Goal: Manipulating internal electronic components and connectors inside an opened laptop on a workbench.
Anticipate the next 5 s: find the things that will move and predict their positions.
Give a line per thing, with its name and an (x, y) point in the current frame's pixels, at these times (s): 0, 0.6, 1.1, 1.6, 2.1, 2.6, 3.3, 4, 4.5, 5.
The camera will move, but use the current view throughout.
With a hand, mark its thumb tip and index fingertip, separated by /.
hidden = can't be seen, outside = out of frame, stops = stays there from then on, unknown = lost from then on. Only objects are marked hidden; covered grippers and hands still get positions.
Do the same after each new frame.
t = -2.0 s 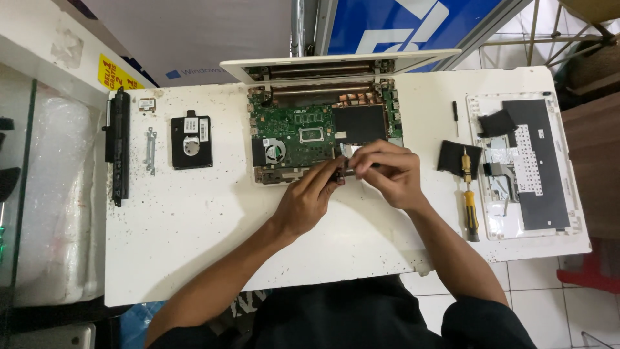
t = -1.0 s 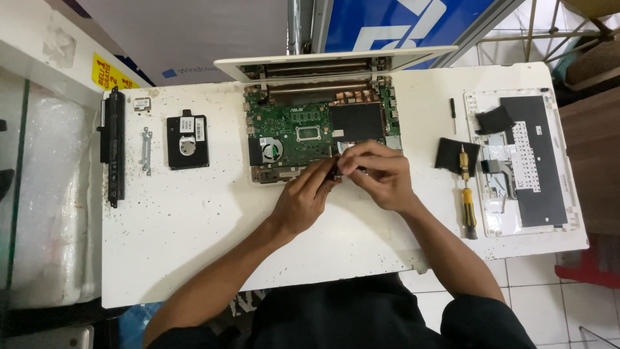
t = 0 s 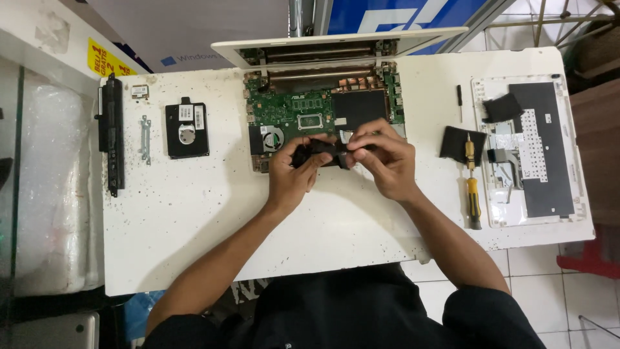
black plastic laptop speaker module: (320, 152) (317, 157) (317, 155) (319, 158) (316, 156) (312, 157) (307, 151) stops
left hand: (331, 155)/(325, 139) (334, 156)/(327, 137) (331, 158)/(327, 147) (332, 157)/(328, 149) (323, 152)/(311, 154) (317, 148)/(307, 154) (313, 145)/(304, 150) (313, 143)/(304, 149) (309, 140)/(300, 148) (314, 142)/(305, 150)
right hand: (353, 151)/(347, 148) (349, 147)/(346, 142) (348, 160)/(345, 156) (358, 148)/(349, 152) (367, 148)/(357, 146) (346, 151)/(343, 150) (346, 153)/(341, 154) (333, 168)/(329, 167) (343, 159)/(338, 158) (330, 171)/(327, 169)

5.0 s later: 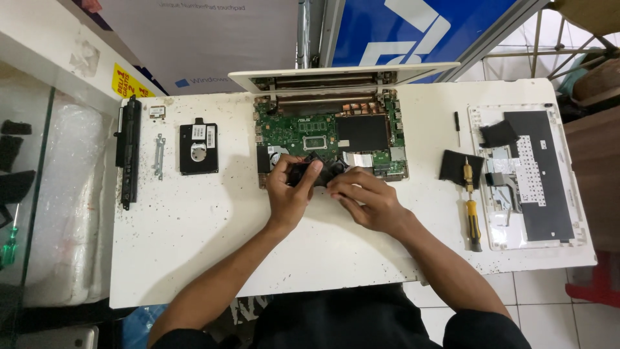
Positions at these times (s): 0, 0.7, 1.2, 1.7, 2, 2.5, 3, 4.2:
right hand: (333, 190)/(331, 188) (354, 167)/(350, 168) (349, 173)/(347, 172) (347, 173)/(345, 173) (344, 176)/(341, 176) (353, 165)/(347, 165) (342, 180)/(337, 179) (346, 176)/(341, 177)

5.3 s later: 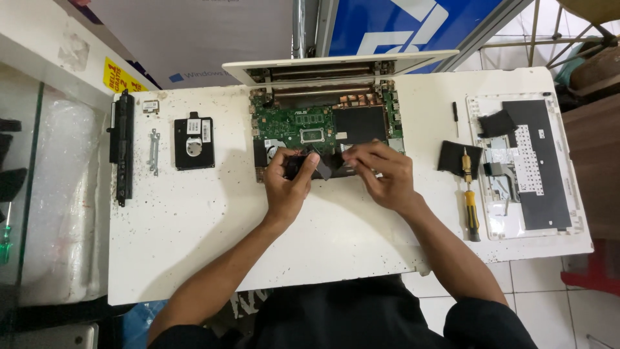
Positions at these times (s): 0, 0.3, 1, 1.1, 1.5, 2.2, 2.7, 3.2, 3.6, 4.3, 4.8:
right hand: (346, 161)/(341, 161) (348, 158)/(345, 156) (346, 162)/(342, 160) (338, 170)/(333, 169) (340, 168)/(335, 167) (341, 171)/(334, 170) (346, 163)/(341, 161) (348, 154)/(344, 154) (348, 159)/(342, 157) (347, 157)/(342, 157) (337, 169)/(332, 168)

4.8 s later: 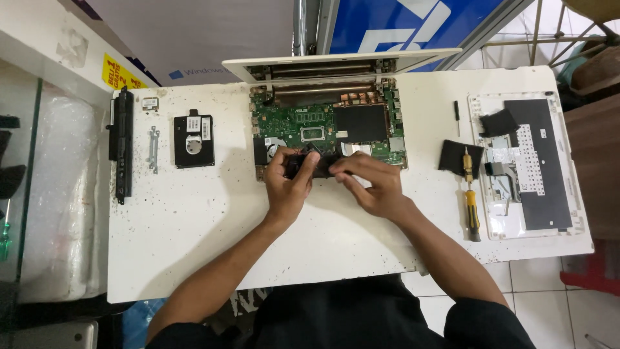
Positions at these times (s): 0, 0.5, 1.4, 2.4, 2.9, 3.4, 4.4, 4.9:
black plastic laptop speaker module: (308, 162) (310, 162) (314, 165) (322, 164) (322, 167) (326, 182) stops
thin metal tool with black handle: hidden hidden (347, 164) (360, 159) (358, 164) stops
left hand: (316, 153)/(307, 159) (319, 152)/(310, 159) (322, 157)/(313, 162) (331, 164)/(329, 159) (332, 165)/(328, 161) (338, 168)/(338, 163) stops
right hand: (337, 168)/(332, 167) (331, 175)/(327, 175) (337, 163)/(334, 160) (354, 157)/(350, 157) (349, 163)/(346, 165) (351, 158)/(345, 159) stops

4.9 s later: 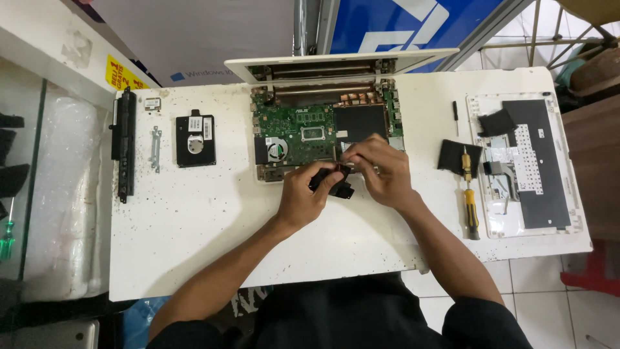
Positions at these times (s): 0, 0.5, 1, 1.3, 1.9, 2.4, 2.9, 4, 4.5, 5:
right hand: (351, 155)/(345, 156) (350, 156)/(343, 158) (347, 159)/(341, 161) (349, 156)/(342, 158) (350, 155)/(342, 157) (349, 155)/(344, 158) (350, 156)/(342, 158) (355, 153)/(346, 154) (346, 164)/(340, 168) (350, 157)/(343, 159)

